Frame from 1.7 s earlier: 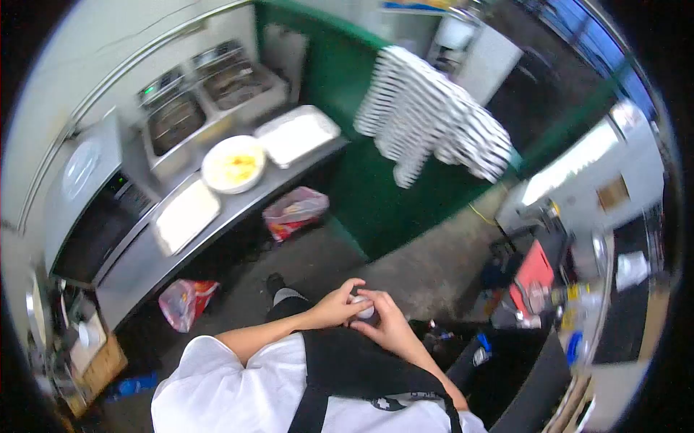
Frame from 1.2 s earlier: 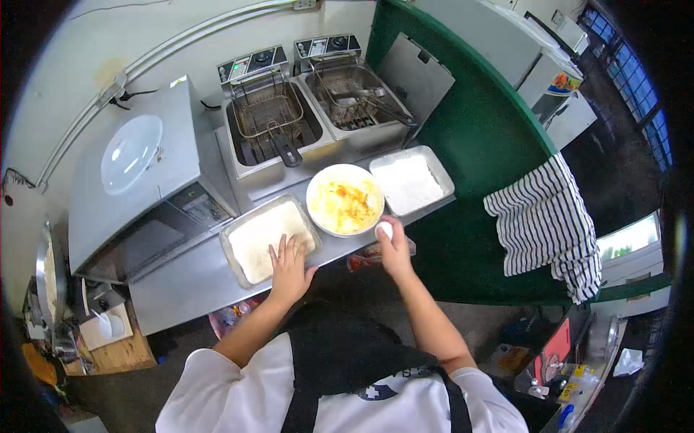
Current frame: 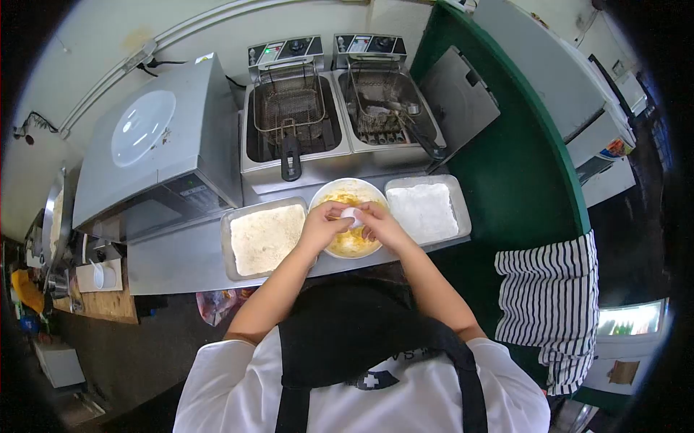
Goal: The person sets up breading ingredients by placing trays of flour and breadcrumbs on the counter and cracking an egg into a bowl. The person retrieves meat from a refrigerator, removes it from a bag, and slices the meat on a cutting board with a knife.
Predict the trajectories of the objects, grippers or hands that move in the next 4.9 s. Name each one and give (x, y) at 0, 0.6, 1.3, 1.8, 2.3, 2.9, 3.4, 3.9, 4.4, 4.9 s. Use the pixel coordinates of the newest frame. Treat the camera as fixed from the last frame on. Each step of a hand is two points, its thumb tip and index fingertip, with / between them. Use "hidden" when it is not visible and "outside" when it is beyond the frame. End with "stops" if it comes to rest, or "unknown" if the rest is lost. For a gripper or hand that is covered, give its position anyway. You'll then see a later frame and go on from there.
white egg: (351, 218) (351, 217) (346, 201) (351, 214) (442, 262) hidden hidden hidden hidden hidden
left hand: (352, 221)/(348, 208) (353, 223)/(347, 213) (334, 211)/(341, 196) (346, 222)/(340, 202) (328, 232)/(329, 219) (312, 258)/(314, 246) (357, 285)/(368, 279) (449, 403)/(458, 400) (533, 320)/(525, 315) (500, 202)/(485, 201)
right hand: (357, 209)/(354, 211) (353, 225)/(351, 209) (369, 205)/(349, 188) (357, 227)/(347, 203) (433, 266)/(449, 255) (366, 291)/(370, 274) (379, 330)/(386, 317) (426, 419)/(431, 414) outside (507, 417)/(507, 416)

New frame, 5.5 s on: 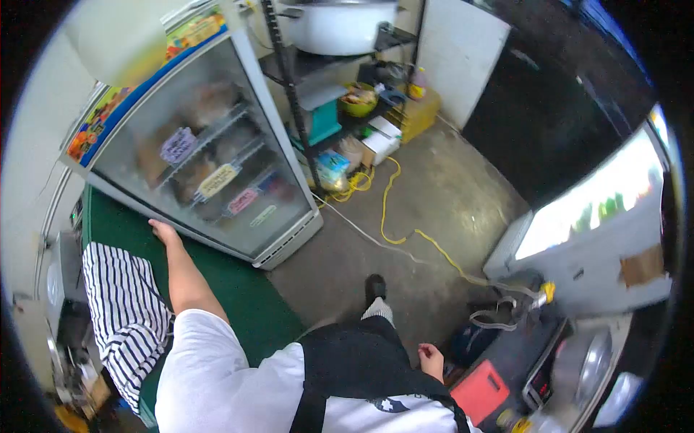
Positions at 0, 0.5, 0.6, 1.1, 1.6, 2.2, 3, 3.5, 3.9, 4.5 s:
glass refrigerator door: (195, 152) (204, 176) (215, 179) (344, 94) (360, 67) (336, 68) (334, 72) (343, 63) (353, 61) (303, 65)
plastic bag of yellowish meat: hidden hidden hidden (158, 143) (158, 143) (163, 142) (159, 143) (164, 140) (160, 140) (173, 195)
left hand: (148, 219)/(156, 219) (195, 297)/(210, 290) (209, 299)/(224, 293) (343, 234)/(350, 231) (254, 193)/(251, 196) (163, 152)/(162, 141) (178, 125)/(173, 118) (169, 128)/(159, 129) (156, 124)/(150, 126) (153, 212)/(149, 208)
right hand: (420, 350)/(421, 347) (397, 208)/(396, 206) (372, 199)/(368, 197) (354, 161)/(350, 155) (448, 137)/(437, 133) (448, 150)/(443, 145) (454, 156)/(449, 150) (451, 156)/(444, 155) (453, 159)/(449, 157) (508, 8)/outside

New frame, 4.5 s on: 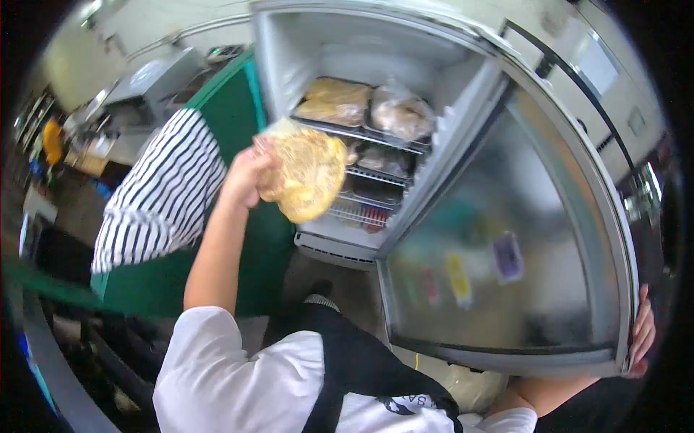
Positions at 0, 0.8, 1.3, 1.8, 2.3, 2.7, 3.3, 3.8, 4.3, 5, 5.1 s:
glass refrigerator door: (515, 244) (289, 230) hidden hidden hidden hidden hidden hidden hidden hidden hidden
plastic bag of yellowish meat: (305, 171) (204, 344) (207, 386) outside outside outside outside outside outside stops
left hand: (274, 159)/(274, 152) (204, 351)/(202, 333) (211, 387)/(202, 383) outside outside outside outside outside outside outside outside
right hand: (640, 342)/(645, 323) (101, 174)/(141, 116) (163, 129)/(162, 97) (250, 391)/(243, 395) outside outside outside outside outside stops

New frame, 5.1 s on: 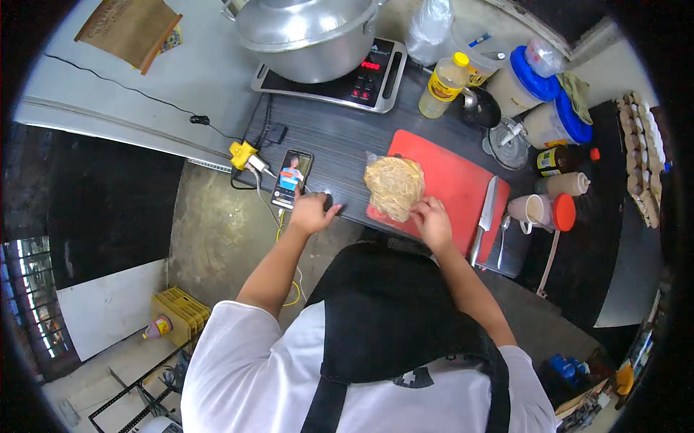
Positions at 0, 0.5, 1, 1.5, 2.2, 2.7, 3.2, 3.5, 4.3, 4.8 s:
left hand: (338, 206)/(322, 204) (342, 203)/(323, 200) (340, 202)/(321, 198) (316, 205)/(301, 212) (280, 305)/(284, 316) (284, 311)/(295, 323) (290, 311)/(302, 322) (291, 307)/(302, 320) (272, 257)/(270, 262) (263, 219)/(256, 213)
right hand: (414, 215)/(415, 210) (416, 215)/(417, 209) (419, 216)/(420, 212) (403, 202)/(403, 196) (296, 177)/(269, 175) (302, 176)/(270, 175) (298, 206)/(302, 197) (287, 232)/(296, 224) (292, 215)/(305, 211) (286, 227)/(296, 223)

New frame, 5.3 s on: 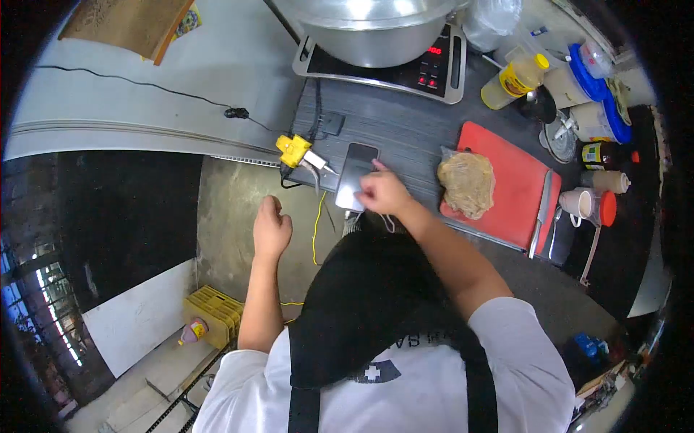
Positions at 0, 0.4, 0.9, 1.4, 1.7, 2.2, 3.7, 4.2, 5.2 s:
left hand: (281, 219)/(277, 211) (286, 215)/(284, 206) (290, 219)/(289, 209) (288, 218)/(286, 209) (288, 217)/(287, 209) (289, 221)/(288, 213) (293, 217)/(289, 210) (301, 218)/(298, 211) (484, 223)/(487, 211)
right hand: (358, 197)/(372, 195) (341, 220)/(352, 218) (335, 232)/(346, 228) (333, 219)/(344, 216) (333, 218)/(343, 216) (325, 228)/(334, 222) (340, 205)/(351, 205) (343, 217)/(353, 217) (542, 262)/(541, 260)

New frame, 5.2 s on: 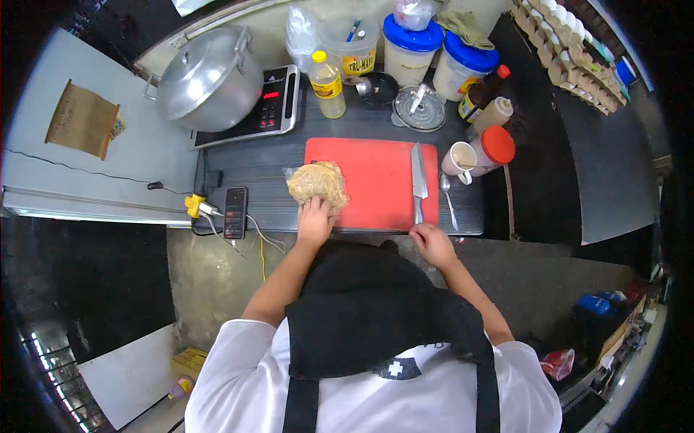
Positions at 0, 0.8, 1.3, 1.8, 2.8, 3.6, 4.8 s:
plastic bag of yellowish meat: (318, 186) (329, 185) (335, 185) (342, 179) (351, 191) (346, 193) (353, 200)
left hand: (335, 218)/(331, 206) (323, 181)/(323, 186) (328, 184)/(328, 180) (333, 178)/(329, 157) (330, 184)/(337, 171) (339, 190)/(343, 169) (350, 187)/(347, 184)
right hand: (415, 233)/(416, 232) (346, 203)/(351, 203) (351, 189)/(355, 189) (347, 180)/(350, 179) (370, 186)/(373, 183) (356, 171)/(359, 171) (369, 174)/(367, 168)

